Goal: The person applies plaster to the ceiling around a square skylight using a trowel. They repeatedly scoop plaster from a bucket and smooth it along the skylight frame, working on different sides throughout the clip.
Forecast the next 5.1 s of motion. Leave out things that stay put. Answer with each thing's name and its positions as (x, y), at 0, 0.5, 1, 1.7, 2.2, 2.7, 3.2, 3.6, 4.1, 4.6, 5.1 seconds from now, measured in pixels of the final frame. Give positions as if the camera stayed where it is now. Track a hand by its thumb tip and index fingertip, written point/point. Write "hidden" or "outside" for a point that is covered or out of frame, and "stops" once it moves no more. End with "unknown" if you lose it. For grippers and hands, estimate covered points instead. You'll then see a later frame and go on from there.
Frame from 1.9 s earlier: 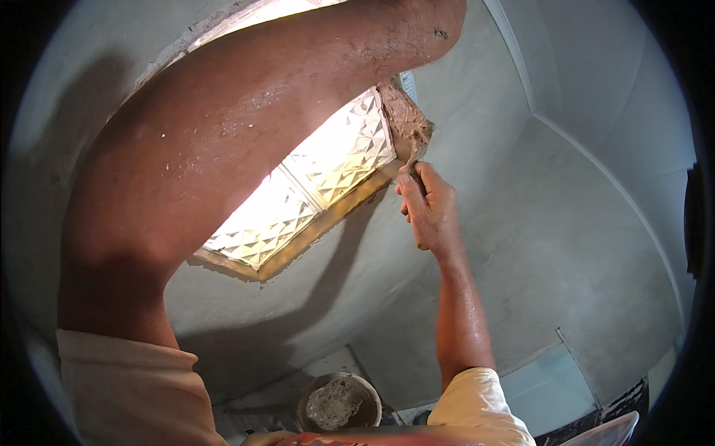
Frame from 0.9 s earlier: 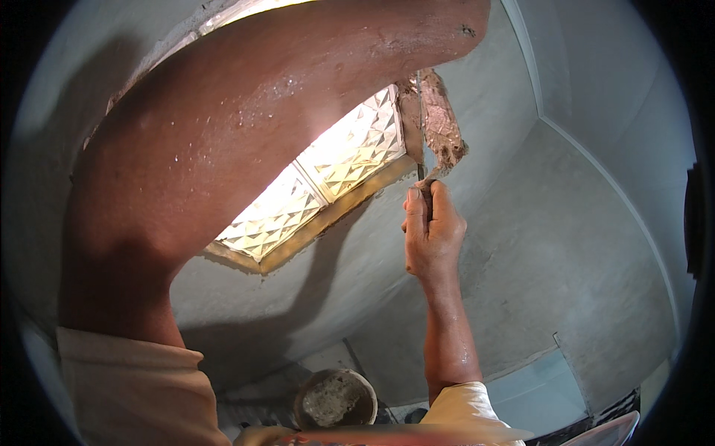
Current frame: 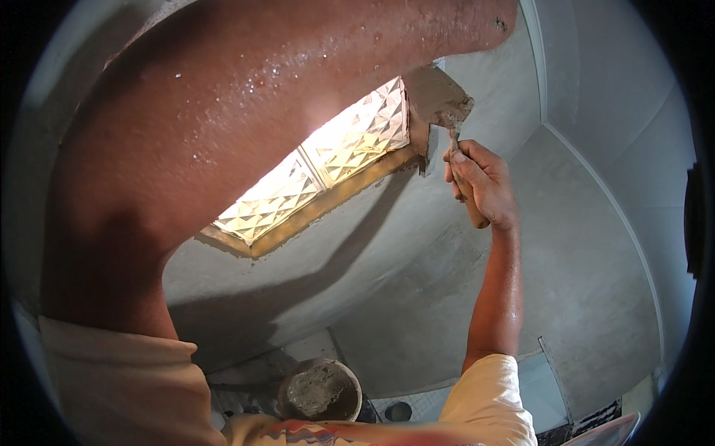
wooden-handled trowel: (452, 125) (455, 137) (448, 149) (436, 147) (449, 196) (471, 154) (462, 152) (470, 136) (476, 108) (462, 153) (456, 177)
right hand: (454, 152)/(446, 162) (451, 172)/(439, 179) (440, 175)/(433, 192) (422, 172)/(419, 190) (434, 222)/(438, 231) (456, 187)/(475, 207) (453, 190)/(466, 207) (456, 173)/(467, 186) (466, 138)/(472, 166) (454, 175)/(456, 197) (447, 206)/(457, 213)

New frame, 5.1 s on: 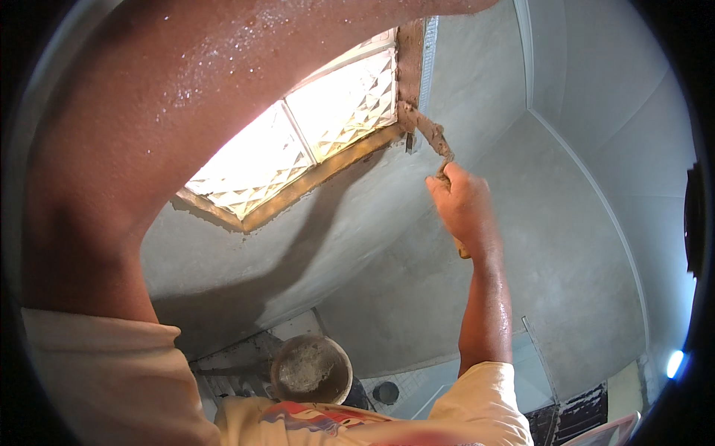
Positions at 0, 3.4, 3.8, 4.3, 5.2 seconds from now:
wooden-handled trowel: (442, 154) (325, 372) (383, 314) (457, 63) (424, 82)
right hand: (433, 180)/(443, 188) (329, 396)/(336, 393) (375, 349)/(389, 345) (443, 110)/(453, 129) (400, 119)/(414, 142)

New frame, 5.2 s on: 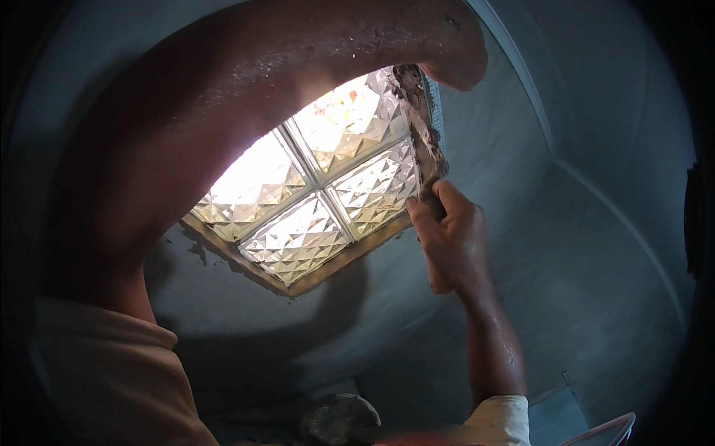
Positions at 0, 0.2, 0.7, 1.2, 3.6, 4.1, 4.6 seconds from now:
wooden-handled trowel: (433, 165) (435, 149) (437, 183) (460, 179) (355, 422) (350, 420) (401, 405)
right hand: (417, 200)/(430, 217) (413, 176)/(420, 192) (420, 216)/(427, 228) (443, 215)/(439, 229) (355, 442)/(358, 443) (348, 443)/(356, 444) (381, 431)/(394, 428)

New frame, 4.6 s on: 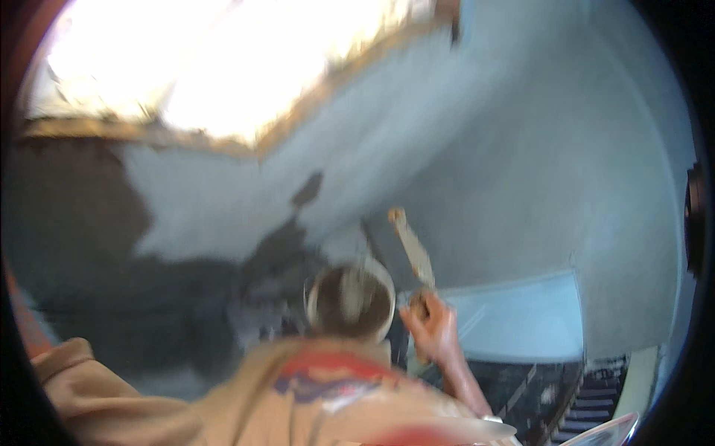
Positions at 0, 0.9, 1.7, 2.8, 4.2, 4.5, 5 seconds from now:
wooden-handled trowel: (421, 271) outside (516, 15) outside hidden outside (497, 26)
right hand: (402, 308)/(415, 301) (514, 17)/(513, 42) (494, 52)/(499, 75) outside/(495, 31) outside outside (484, 60)/(480, 81)

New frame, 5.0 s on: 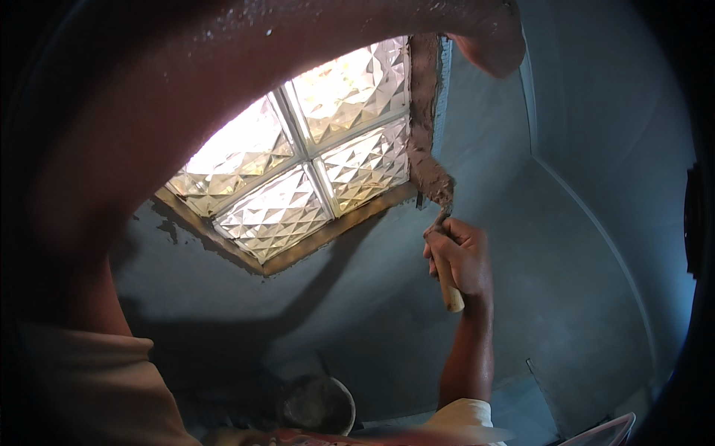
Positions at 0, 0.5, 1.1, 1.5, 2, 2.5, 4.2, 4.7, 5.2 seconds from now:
wooden-handled trowel: (444, 201) (476, 167) (456, 202) (468, 164) (470, 123) (463, 109) (325, 404) (324, 407) (394, 356)
left hand: (455, 43)/(450, 40) (464, 57)/(459, 51) (459, 52)/(456, 45) (463, 44)/(459, 38) (462, 52)/(452, 34) (462, 37)/(452, 34) unknown
right hand: (432, 226)/(429, 239) (457, 203)/(458, 220) (442, 226)/(447, 241) (454, 192)/(456, 211) (459, 146)/(453, 167) (444, 137)/(435, 153) (329, 426)/(333, 425) (326, 430)/(332, 428) (372, 385)/(384, 379)

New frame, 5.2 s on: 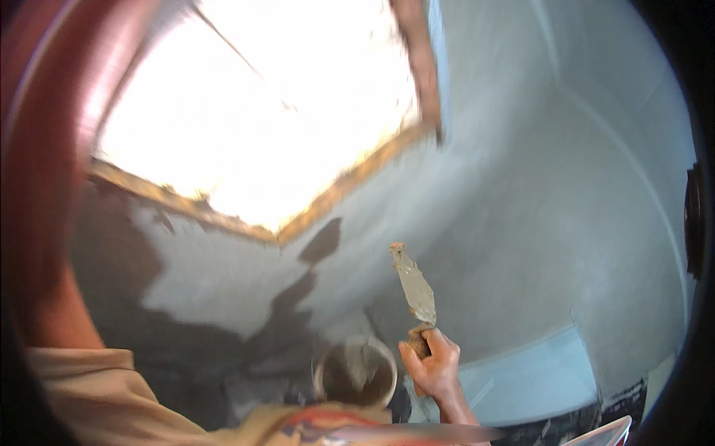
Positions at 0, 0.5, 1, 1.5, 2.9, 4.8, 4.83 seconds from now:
wooden-handled trowel: (422, 309) (448, 24) outside (452, 3) (474, 124) (484, 25) (490, 31)
right hand: (402, 344)/(414, 335) (428, 65)/(430, 85) (447, 31)/(436, 49) (445, 36)/(439, 57) (462, 160)/(462, 177) (477, 61)/(459, 78) (483, 56)/(464, 74)

